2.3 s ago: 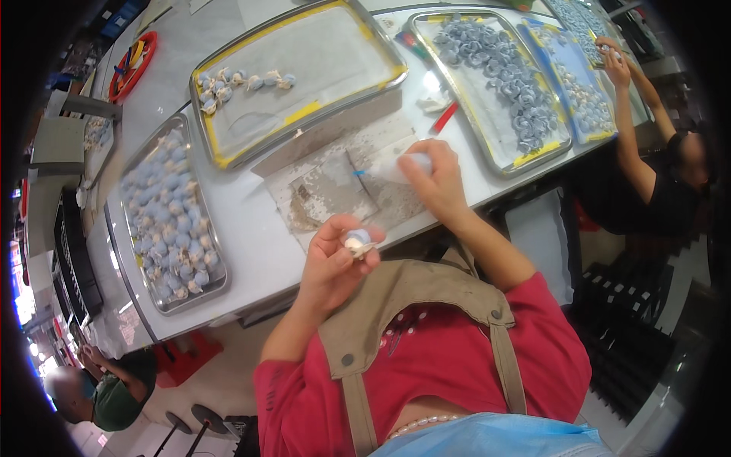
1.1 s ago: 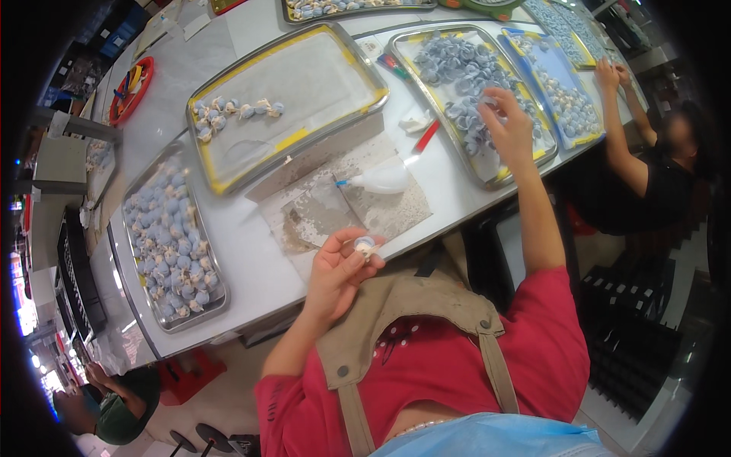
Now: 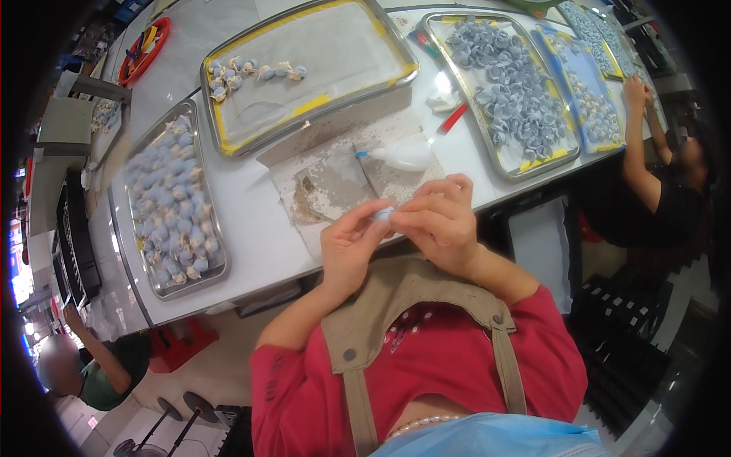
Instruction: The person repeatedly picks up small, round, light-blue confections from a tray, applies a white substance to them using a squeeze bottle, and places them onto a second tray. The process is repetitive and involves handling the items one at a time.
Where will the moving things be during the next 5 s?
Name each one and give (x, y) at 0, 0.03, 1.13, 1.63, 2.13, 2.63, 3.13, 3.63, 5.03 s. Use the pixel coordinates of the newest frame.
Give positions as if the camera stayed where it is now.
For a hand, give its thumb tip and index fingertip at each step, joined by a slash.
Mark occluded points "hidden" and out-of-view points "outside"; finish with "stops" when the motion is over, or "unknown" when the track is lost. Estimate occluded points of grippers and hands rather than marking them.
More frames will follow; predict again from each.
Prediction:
white squeeze bottle with blue nozzle: (403, 155) (403, 155) (403, 155) (403, 155) (403, 155) (406, 155) (424, 176) (433, 214) (413, 175)
small blue and cream round piece: (383, 216) (382, 216) (387, 235) (392, 232) (164, 228) hidden hidden hidden hidden
small blue and cream round piece: (298, 73) (298, 73) (298, 73) (298, 73) (298, 73) (321, 131) (349, 202) (366, 216) (369, 241)
light-blue shell cap: (387, 213) (387, 212) (389, 233) (394, 231) (164, 226) hidden hidden hidden hidden
left hand: (385, 223)/(386, 199) (384, 223)/(386, 200) (384, 251)/(387, 217) (382, 242)/(389, 224) (169, 223)/(158, 216) (299, 76)/(312, 58) (356, 213)/(348, 185) (375, 230)/(364, 201) (365, 249)/(368, 217)
right hand: (404, 226)/(402, 219) (403, 225)/(402, 218) (393, 249)/(378, 210) (391, 244)/(379, 214) (413, 157)/(412, 137) (418, 159)/(422, 134) (423, 184)/(432, 163) (420, 224)/(443, 197) (418, 174)/(427, 162)

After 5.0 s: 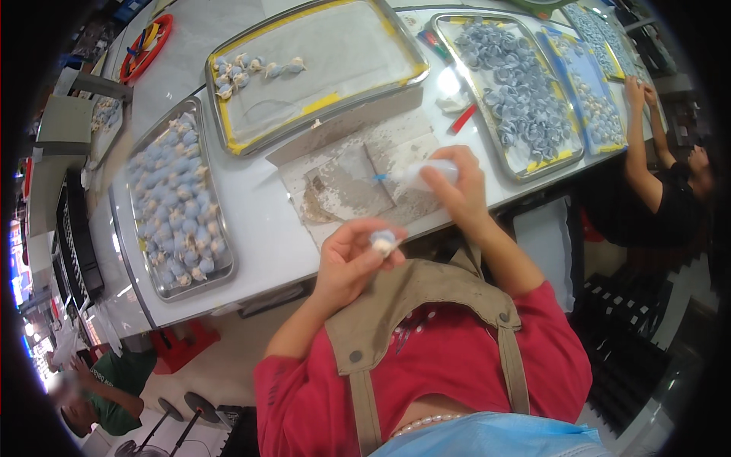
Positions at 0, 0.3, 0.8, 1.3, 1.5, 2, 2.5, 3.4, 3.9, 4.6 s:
white squeeze bottle with blue nozzle: (425, 175) (417, 157) (417, 157) (417, 157) (417, 157) (417, 157) (417, 157) (417, 157) (417, 157) (426, 160)
small blue and cream round piece: (383, 241) (383, 233) (398, 213) (402, 213) (394, 214) (396, 217) (397, 228) hidden hidden hidden
small blue and cream round piece: (273, 71) (273, 71) (273, 71) (273, 71) (273, 71) (273, 71) (273, 71) (273, 71) (300, 118) (349, 202)
light-blue shell cap: hidden hidden (472, 108) (405, 210) (398, 211) (397, 215) (398, 226) hidden hidden hidden
left hand: (378, 249)/(381, 217) (380, 245)/(383, 213) (396, 223)/(395, 196) (402, 222)/(398, 193) (396, 220)/(394, 194) (398, 226)/(398, 201) (396, 240)/(396, 210) (228, 226)/(211, 210) (265, 77)/(270, 65) (349, 215)/(345, 183)
right hand: (429, 174)/(437, 163) (483, 122)/(478, 111) (474, 112)/(473, 106) (407, 221)/(406, 193) (409, 223)/(406, 199) (420, 226)/(412, 219) (406, 228)/(395, 192) (399, 198)/(394, 174) (439, 155)/(439, 135) (430, 173)/(438, 153)

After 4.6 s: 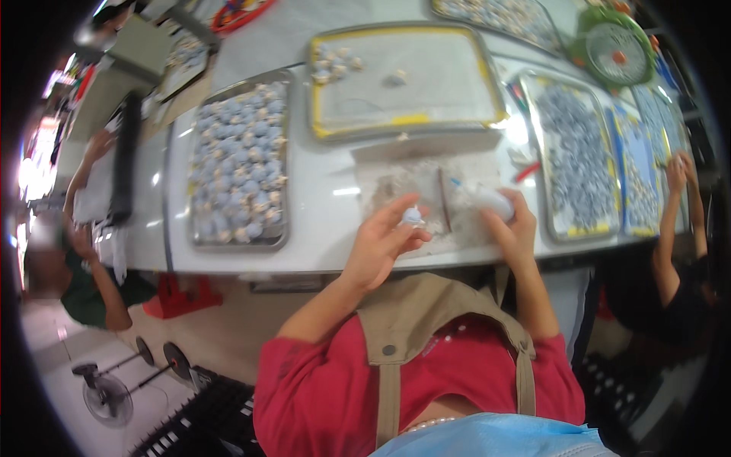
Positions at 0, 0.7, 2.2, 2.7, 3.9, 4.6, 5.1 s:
white squeeze bottle with blue nozzle: (489, 200) (507, 235) (501, 252) (503, 238) (479, 205) stops
small blue and cream round piece: (412, 216) (434, 226) (436, 234) (432, 231) (458, 243) (452, 235) (453, 239)
left hand: (411, 227)/(413, 198) (436, 241)/(438, 210) (439, 246)/(437, 221) (431, 239)/(430, 218) (453, 260)/(459, 231) (447, 247)/(454, 217) (446, 249)/(454, 226)
right hand: (487, 212)/(497, 196) (506, 241)/(514, 226) (488, 256)/(510, 242) (491, 240)/(508, 226) (489, 241)/(469, 220) (462, 250)/(466, 240) (464, 250)/(470, 240)

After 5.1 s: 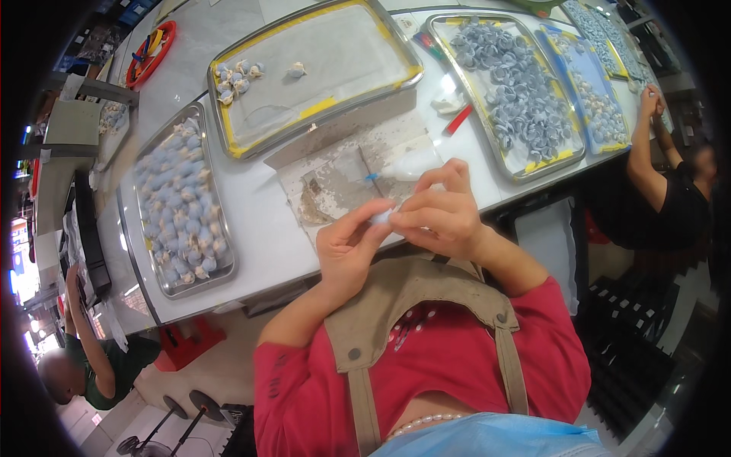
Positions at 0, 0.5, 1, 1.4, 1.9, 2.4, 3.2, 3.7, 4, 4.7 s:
white squeeze bottle with blue nozzle: (411, 170) (411, 170) (411, 170) (411, 170) (412, 169) (447, 210) (439, 219) (444, 194) (418, 178) (416, 181)
small blue and cream round piece: (383, 217) (393, 231) (195, 249) hidden hidden hidden hidden hidden hidden hidden
small blue and cream round piece: (225, 97) (225, 97) (225, 97) (225, 98) (309, 171) (368, 218) (371, 221) (364, 217) (369, 227) hidden
light-blue shell cap: (385, 215) (395, 230) (195, 247) hidden hidden hidden hidden hidden hidden hidden
left hand: (385, 228)/(386, 201) (389, 243)/(394, 220) (208, 243)/(191, 237) (216, 114)/(215, 100) (307, 177)/(298, 153) (375, 231)/(367, 205) (374, 232)/(364, 207) (362, 228)/(357, 205) (360, 233)/(366, 208) unknown
right hand: (404, 224)/(402, 212) (397, 239)/(377, 210) (393, 189)/(387, 162) (427, 161)/(428, 140) (418, 178)/(421, 149) (438, 221)/(455, 195) (426, 229)/(443, 208) (433, 201)/(447, 184) (421, 181)/(430, 167) (518, 151)/(520, 135)

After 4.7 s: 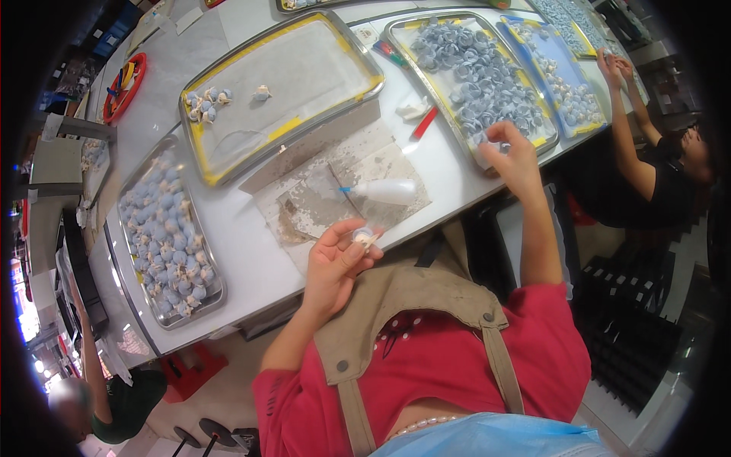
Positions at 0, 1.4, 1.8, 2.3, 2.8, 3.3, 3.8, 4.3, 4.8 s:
small blue and cream round piece: hidden (369, 238) (379, 235) (374, 241) (370, 238) (378, 252) (379, 254) (367, 235) (332, 241)
light-blue shell cap: hidden (490, 142) (434, 193) (379, 239) (373, 234) (381, 250) (381, 253) (369, 234) (336, 237)
right hand: (488, 146)/(489, 130) (491, 150)/(490, 133) (440, 190)/(432, 177) (386, 249)/(371, 231) (388, 247)/(385, 240) (383, 267)/(363, 227) (386, 268)/(367, 234) (366, 261)/(375, 224) (369, 247)/(375, 209)

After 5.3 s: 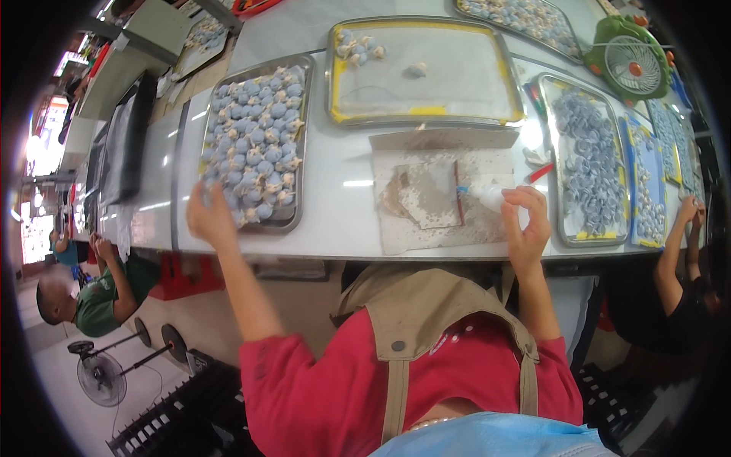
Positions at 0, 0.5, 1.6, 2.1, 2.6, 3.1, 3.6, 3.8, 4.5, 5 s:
white squeeze bottle with blue nozzle: (492, 197) (492, 197) (523, 250) (511, 253) (515, 248) (496, 206) (495, 194) stops
small blue and cream round piece: (417, 71) hidden (450, 230) (448, 232) (451, 233) (450, 237) (463, 239) stops
light-blue shell cap: hidden hidden hidden hidden hidden hidden (574, 223) (577, 218) (473, 232) (467, 233)
left hand: (218, 183)/(205, 180) (427, 69)/(426, 57) (453, 243)/(455, 218) (452, 247)/(453, 220) (451, 241)/(453, 218) (447, 246)/(451, 218) (461, 247)/(465, 225) (462, 247)/(467, 225) (457, 231)/(469, 218) (461, 242)/(470, 223)
right hand: (506, 205)/(511, 197) (514, 197)/(520, 181) (508, 255)/(530, 239) (494, 257)/(517, 246) (499, 251)/(520, 242) (499, 208)/(509, 200) (572, 219)/(575, 214) (572, 215)/(579, 213) (469, 244)/(486, 226) (474, 248)/(482, 244)

